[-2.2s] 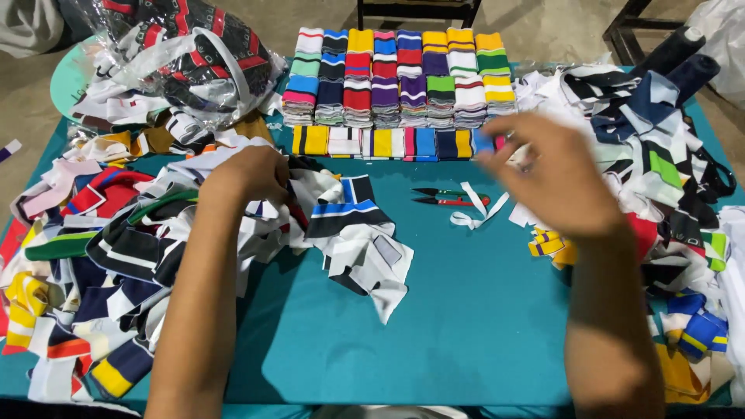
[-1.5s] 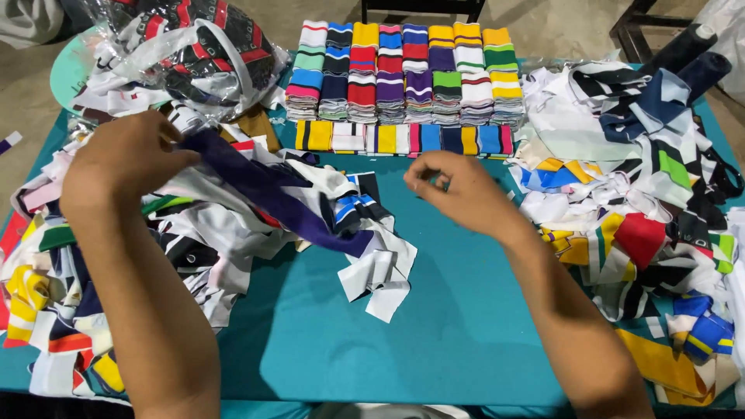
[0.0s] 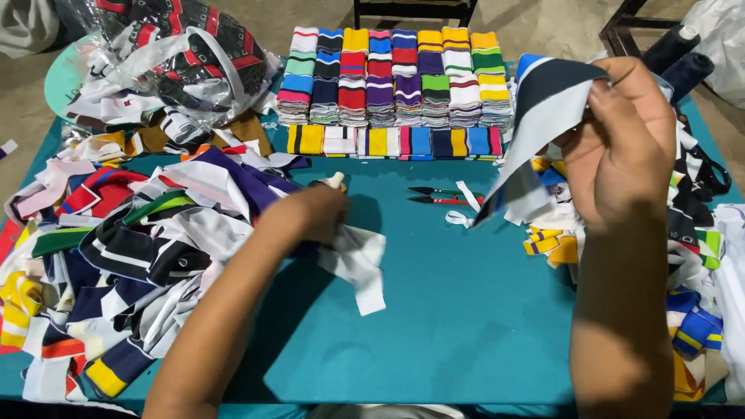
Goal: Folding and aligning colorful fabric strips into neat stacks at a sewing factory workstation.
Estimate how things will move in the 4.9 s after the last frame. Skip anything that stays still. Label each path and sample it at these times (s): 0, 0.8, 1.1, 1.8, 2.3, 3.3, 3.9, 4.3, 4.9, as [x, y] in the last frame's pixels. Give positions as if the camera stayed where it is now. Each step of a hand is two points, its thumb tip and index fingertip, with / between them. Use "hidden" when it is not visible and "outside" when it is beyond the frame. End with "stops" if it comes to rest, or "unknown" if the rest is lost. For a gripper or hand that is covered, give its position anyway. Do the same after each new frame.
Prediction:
black, blue and white striped fabric strip: [545, 105] [451, 187] [418, 238] [416, 224] [417, 233] [406, 233] [407, 239] [400, 268] [400, 269]
purple fabric strip: [250, 186] [211, 220] stops
left hand: [332, 238]/[339, 233] [443, 244]/[454, 226] [411, 261]/[370, 254] [413, 182]/[403, 168] [423, 177]/[428, 176] [376, 158]/[359, 169] [398, 252]/[410, 269] [412, 194]/[409, 182] [409, 185]/[406, 192]
right hand: [599, 89]/[590, 74] [485, 143]/[476, 126] [460, 188]/[436, 178] [420, 179]/[420, 185] [421, 174]/[415, 188] [401, 187]/[396, 198] [447, 154]/[436, 176] [419, 169]/[413, 193] [420, 173]/[412, 188]

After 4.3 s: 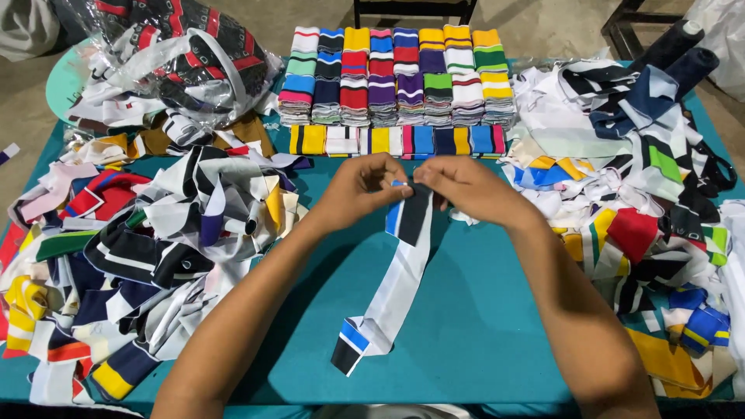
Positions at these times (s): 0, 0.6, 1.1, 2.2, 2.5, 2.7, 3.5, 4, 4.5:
left hand: [412, 193]/[409, 182] [409, 184]/[407, 192] [412, 158]/[406, 183] [408, 172]/[402, 189] [410, 178]/[402, 194] [409, 172]/[400, 197] [405, 175]/[397, 192] [412, 175]/[409, 186] [410, 176]/[408, 185]
right hand: [419, 168]/[414, 192] [421, 173]/[413, 188] [430, 167]/[424, 171] [418, 174]/[407, 190] [422, 173]/[410, 191] [416, 175]/[412, 194] [412, 178]/[404, 179] [416, 169]/[412, 188] [421, 169]/[415, 189]

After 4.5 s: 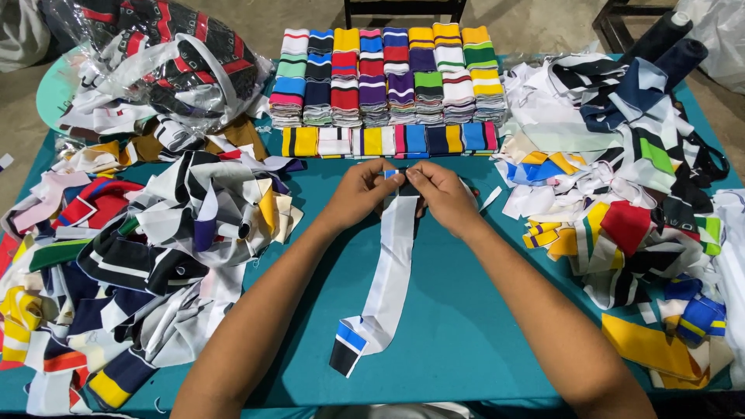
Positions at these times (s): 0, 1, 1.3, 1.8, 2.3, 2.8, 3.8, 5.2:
black, blue and white striped fabric strip: [392, 265] [392, 266] [391, 263] [392, 260] [392, 262] [390, 259] [382, 256] [380, 239]
left hand: [401, 176]/[400, 185] [397, 186]/[400, 172] [399, 181]/[396, 157] [398, 181]/[403, 174] [399, 185]/[401, 169] [403, 179]/[398, 186] [398, 182]/[402, 166] [395, 183]/[398, 172]
right hand: [412, 168]/[406, 189] [425, 172]/[409, 162] [413, 174]/[404, 172] [412, 172]/[403, 168] [428, 167]/[411, 160] [413, 170]/[406, 172] [425, 174]/[409, 162] [422, 183]/[403, 168]

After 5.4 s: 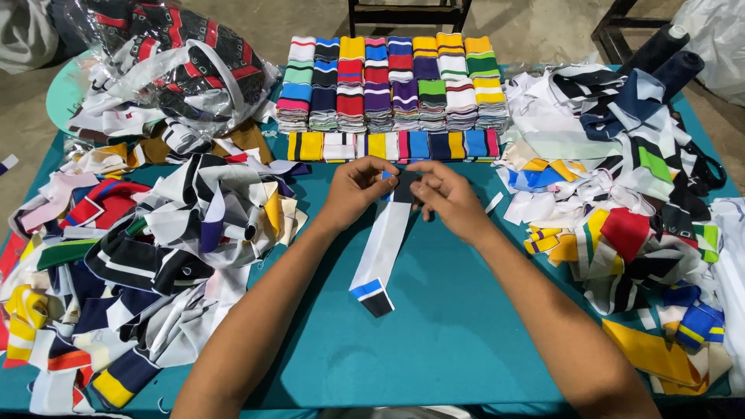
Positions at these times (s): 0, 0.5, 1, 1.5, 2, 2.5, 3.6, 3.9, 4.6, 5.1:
black, blue and white striped fabric strip: [385, 239] [395, 224] [396, 218] [404, 205] [406, 208] [405, 200] [405, 207] [411, 201] [410, 201] [413, 188]
left hand: [399, 183]/[401, 168] [400, 187]/[403, 178] [392, 183]/[402, 176] [404, 177]/[402, 153] [399, 176]/[416, 168] [405, 187]/[409, 179] [400, 179]/[405, 178] [404, 186]/[406, 179] [396, 178]/[405, 181] [406, 187]/[404, 167]
right hand: [419, 187]/[408, 170] [416, 186]/[407, 176] [417, 182]/[411, 176] [419, 180]/[408, 180] [413, 175]/[405, 170] [412, 184]/[407, 176] [412, 179]/[400, 187] [420, 178]/[408, 176] [435, 186]/[416, 179] [418, 183]/[412, 179]

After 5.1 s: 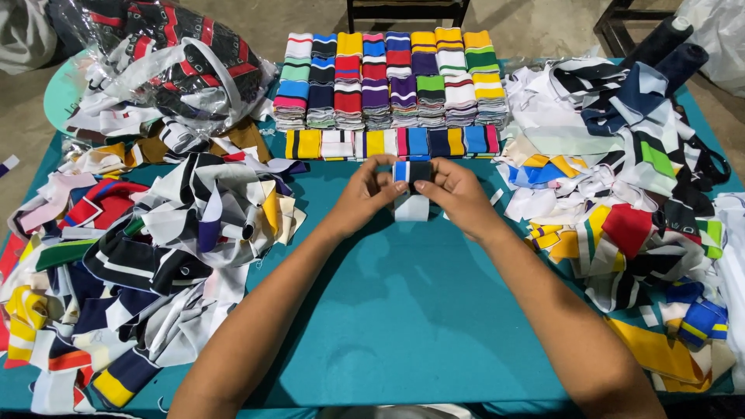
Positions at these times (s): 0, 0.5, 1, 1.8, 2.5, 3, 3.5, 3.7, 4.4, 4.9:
black, blue and white striped fabric strip: [411, 186] [411, 185] [409, 193] [408, 191] [406, 186] [299, 137] [298, 137] [300, 137] [316, 142] [307, 142]
left hand: [404, 185]/[402, 165] [408, 188]/[409, 182] [394, 175]/[405, 173] [403, 192]/[407, 184] [399, 184]/[402, 175] [292, 128]/[295, 124] [298, 135]/[285, 120] [302, 138]/[288, 124] [318, 152]/[321, 142] [420, 233]/[410, 178]
right hand: [416, 181]/[410, 177] [415, 187]/[408, 175] [434, 184]/[415, 176] [422, 194]/[412, 191] [421, 192]/[414, 188] [414, 194]/[411, 189] [414, 197]/[410, 192] [414, 198]/[409, 193] [410, 191]/[404, 194] [408, 202]/[427, 170]

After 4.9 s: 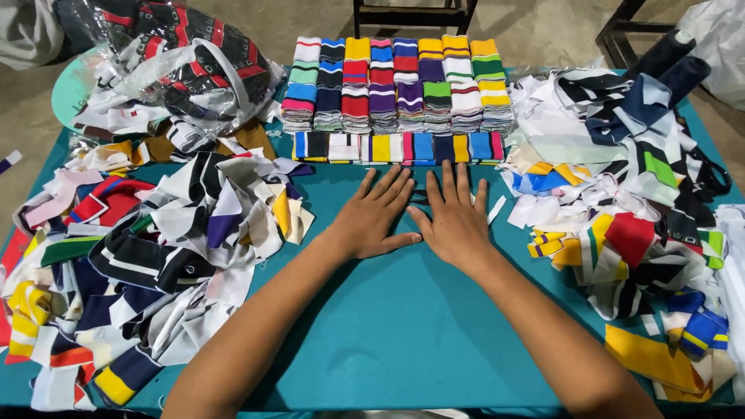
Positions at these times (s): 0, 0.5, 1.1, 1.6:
left hand: [422, 237]/[413, 183] [419, 237]/[412, 186] [397, 203]/[380, 214] [401, 206]/[382, 212]
right hand: [410, 206]/[430, 175] [408, 207]/[422, 171] [413, 201]/[417, 202] [615, 171]/[544, 201]

